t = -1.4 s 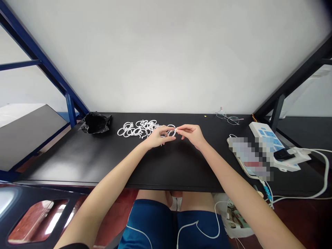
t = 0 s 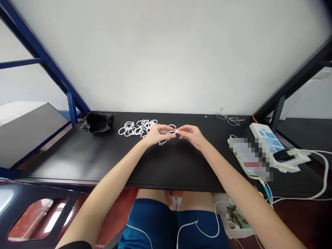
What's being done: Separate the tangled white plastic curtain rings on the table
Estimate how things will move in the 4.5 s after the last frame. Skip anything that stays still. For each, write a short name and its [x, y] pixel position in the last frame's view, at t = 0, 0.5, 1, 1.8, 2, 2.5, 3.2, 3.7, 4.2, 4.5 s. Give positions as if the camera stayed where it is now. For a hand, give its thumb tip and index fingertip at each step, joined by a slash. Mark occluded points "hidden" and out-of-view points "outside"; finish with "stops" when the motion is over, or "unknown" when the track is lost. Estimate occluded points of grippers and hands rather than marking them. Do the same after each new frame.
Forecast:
white plastic curtain ring: [172, 131] [173, 132] [190, 129] [187, 131] stops
white plastic curtain ring: [163, 140] [163, 140] [164, 139] [175, 131] [180, 135] [178, 135] [174, 132] stops
left hand: [175, 137]/[175, 131] [175, 137]/[175, 131] [160, 138]/[165, 139] [173, 138]/[173, 137] [179, 144]/[178, 142] [181, 141]/[179, 133] [179, 136]/[178, 131] stops
right hand: [178, 132]/[178, 130] [179, 132]/[179, 130] [195, 129]/[194, 128] [187, 125]/[187, 124] [182, 127]/[178, 132] [180, 129]/[178, 131] [179, 130]/[179, 130] stops

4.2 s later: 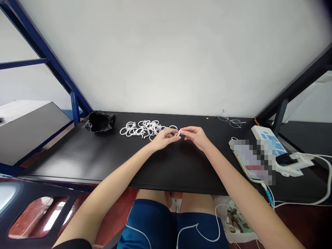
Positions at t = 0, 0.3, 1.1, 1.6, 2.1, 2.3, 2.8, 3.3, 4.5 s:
white plastic curtain ring: [176, 133] [176, 133] [176, 133] [177, 134] [183, 130] [189, 128] stops
white plastic curtain ring: hidden hidden hidden hidden hidden [164, 141] [165, 140] [166, 138] [173, 138]
left hand: [181, 138]/[180, 135] [180, 137]/[179, 134] [180, 138]/[179, 134] [180, 138]/[180, 134] [177, 133]/[176, 134] [173, 131]/[173, 131] [165, 136]/[171, 134] [163, 137]/[167, 139] [170, 134]/[172, 134]
right hand: [182, 132]/[181, 130] [182, 132]/[181, 129] [182, 132]/[181, 130] [181, 133]/[180, 131] [187, 126]/[188, 125] [191, 124]/[194, 124] [190, 127]/[191, 126] [194, 130]/[194, 129] [175, 143]/[172, 135]

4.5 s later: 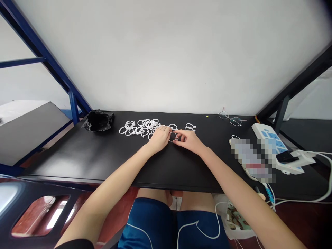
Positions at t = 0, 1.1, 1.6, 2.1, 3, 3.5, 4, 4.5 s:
white plastic curtain ring: [173, 136] [170, 139] [171, 137] [171, 138] [173, 136] [173, 135] [177, 129] [183, 131]
left hand: [170, 133]/[172, 133] [175, 140]/[173, 140] [176, 138]/[172, 139] [177, 139]/[172, 141] [175, 141]/[171, 144] [174, 141]/[170, 144] [176, 137]/[172, 131] [173, 136]/[175, 134]
right hand: [175, 142]/[172, 134] [172, 138]/[171, 139] [173, 136]/[173, 137] [173, 136]/[178, 144] [172, 137]/[176, 145] [172, 137]/[176, 145] [183, 128]/[184, 137] [188, 130]/[191, 137]

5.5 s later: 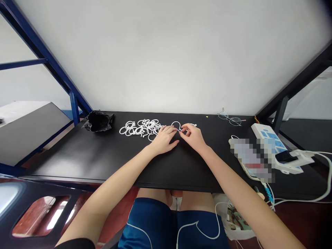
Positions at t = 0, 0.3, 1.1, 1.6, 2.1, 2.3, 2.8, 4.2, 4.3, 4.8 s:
white plastic curtain ring: [176, 126] [176, 126] [173, 128] [170, 130] [170, 131] [170, 131] [170, 131] [182, 129] stops
left hand: [178, 141]/[180, 134] [179, 142]/[181, 134] [175, 132]/[175, 124] [174, 131]/[172, 129] [174, 130]/[172, 130] [174, 131]/[172, 130] [174, 131]/[172, 130] [167, 133]/[168, 133] stops
right hand: [181, 133]/[181, 129] [181, 132]/[181, 131] [179, 131]/[179, 131] [175, 135]/[177, 132] [174, 136]/[175, 136] [174, 135]/[175, 136] [174, 136]/[175, 136] [185, 132]/[186, 134] stops

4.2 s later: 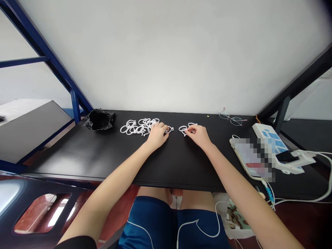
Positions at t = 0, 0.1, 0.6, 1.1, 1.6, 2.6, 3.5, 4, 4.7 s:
white plastic curtain ring: [168, 129] [168, 129] [168, 130] [172, 125] [171, 125] [176, 131] [173, 131] [172, 133] [171, 132]
left hand: [168, 132]/[168, 132] [167, 132]/[168, 132] [168, 132]/[168, 133] [171, 127]/[171, 128] [172, 127]/[173, 129] [176, 134]/[179, 132] [179, 133]/[175, 134] [177, 134]/[172, 136] [177, 133]/[172, 136]
right hand: [186, 131]/[187, 133] [185, 131]/[187, 133] [185, 132]/[186, 134] [184, 131]/[186, 133] [185, 127]/[185, 129] [180, 131]/[180, 130] [180, 131]/[181, 130] [179, 135]/[179, 133] [178, 134]/[176, 135]

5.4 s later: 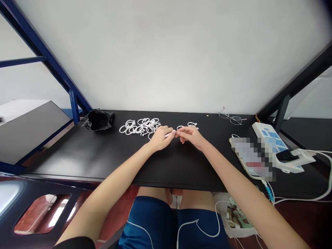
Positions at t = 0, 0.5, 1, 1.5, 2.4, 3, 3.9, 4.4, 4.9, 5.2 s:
white plastic curtain ring: [170, 133] [171, 133] [171, 132] [171, 132] [186, 125] stops
white plastic curtain ring: hidden hidden hidden hidden [167, 130] [168, 130] [172, 133] stops
left hand: [175, 131]/[172, 139] [173, 130]/[171, 139] [172, 132]/[168, 139] [171, 132]/[166, 138] [165, 134]/[171, 129] [164, 133]/[172, 133] [173, 135]/[175, 129] [169, 134]/[169, 133] [172, 135]/[171, 127] [175, 137]/[176, 129]
right hand: [177, 134]/[175, 134] [176, 129]/[175, 140] [175, 132]/[176, 142] [174, 133]/[176, 143] [190, 124]/[191, 130] [188, 128]/[189, 131] [175, 136]/[175, 135] [178, 134]/[179, 134] stops

